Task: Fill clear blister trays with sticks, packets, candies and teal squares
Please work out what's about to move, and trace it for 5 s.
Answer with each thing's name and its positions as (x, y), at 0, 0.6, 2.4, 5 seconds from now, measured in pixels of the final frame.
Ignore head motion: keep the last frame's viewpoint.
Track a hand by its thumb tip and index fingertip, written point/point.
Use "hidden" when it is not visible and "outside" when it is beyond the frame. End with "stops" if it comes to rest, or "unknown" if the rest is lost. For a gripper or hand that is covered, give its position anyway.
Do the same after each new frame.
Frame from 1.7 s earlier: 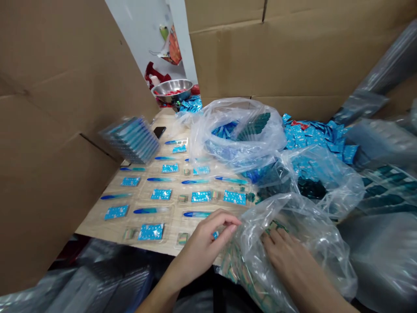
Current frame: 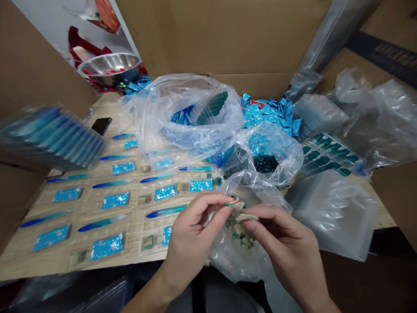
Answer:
stack of green and pink wrapped candies: (239, 210) (235, 210) (205, 209) hidden
left hand: (229, 207)/(235, 203) (226, 208)/(235, 206) (195, 204)/(202, 200) (77, 202)/(77, 197)
right hand: (246, 218)/(244, 216) (249, 212)/(246, 204) (234, 219)/(224, 218) unknown

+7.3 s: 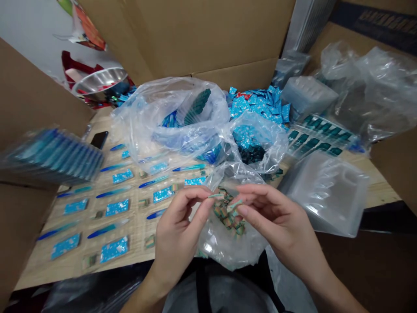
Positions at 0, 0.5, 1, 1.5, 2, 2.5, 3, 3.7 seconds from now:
stack of green and pink wrapped candies: (225, 201) (226, 203) (223, 204) (205, 201) (183, 208) (206, 208) (199, 205) (192, 211)
left hand: (209, 198)/(211, 197) (217, 206)/(220, 201) (217, 208)/(219, 206) (198, 204)/(197, 198) (177, 205)/(184, 203) (199, 217)/(203, 206) (190, 208)/(188, 202) (180, 213)/(188, 210)
right hand: (238, 206)/(235, 190) (234, 213)/(236, 202) (229, 205)/(232, 206) (222, 195)/(218, 204) (224, 208)/(219, 208) (219, 221)/(206, 213) (217, 203)/(209, 204) (212, 207)/(206, 203)

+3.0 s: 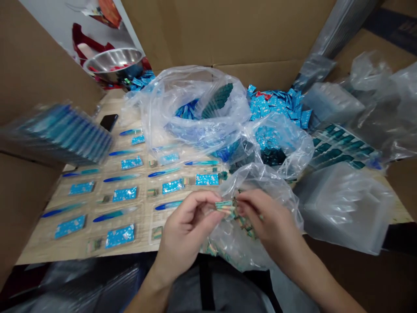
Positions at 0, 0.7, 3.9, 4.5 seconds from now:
stack of green and pink wrapped candies: (225, 206) (222, 212) (45, 239) (45, 239)
left hand: (222, 210)/(219, 203) (216, 214)/(219, 210) (120, 201)/(126, 197) (227, 235)/(244, 229)

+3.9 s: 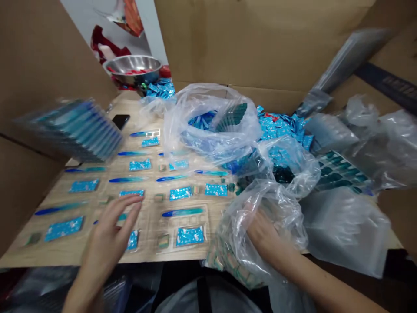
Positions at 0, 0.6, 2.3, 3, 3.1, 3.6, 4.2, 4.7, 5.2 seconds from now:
stack of green and pink wrapped candies: hidden hidden (313, 226) (298, 235) (297, 235) (304, 237) (310, 245) (309, 244) (307, 241)
left hand: (140, 206)/(144, 202) (253, 250)/(270, 245) (257, 220)/(260, 225) (282, 230)/(284, 229) (281, 230)/(283, 227) (280, 220)/(284, 219) (299, 244)/(315, 240) (295, 240)/(309, 242) (294, 235)/(310, 236)

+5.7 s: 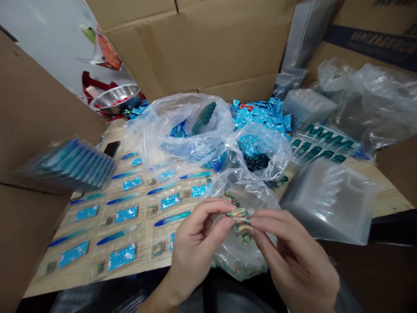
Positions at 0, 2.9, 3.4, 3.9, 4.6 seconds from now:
stack of green and pink wrapped candies: (238, 216) hidden hidden hidden (65, 219)
left hand: (230, 215)/(235, 209) (69, 207)/(65, 208) (70, 212)/(61, 213) (71, 209)/(78, 206) (201, 224)/(214, 216)

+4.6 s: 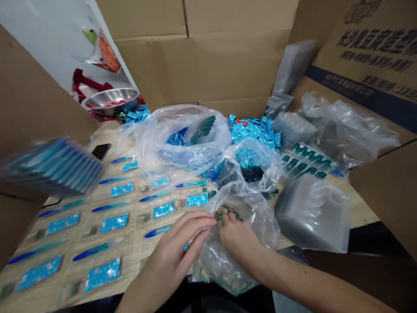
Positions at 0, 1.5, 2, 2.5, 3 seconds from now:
left hand: (205, 234)/(218, 225) (235, 217)/(242, 214) (240, 218)/(246, 213) (232, 214)/(240, 209) (238, 217)/(238, 210)
right hand: (226, 228)/(219, 228) (245, 216)/(246, 205) (249, 213)/(250, 211) (248, 219)/(244, 206) (249, 221)/(251, 209)

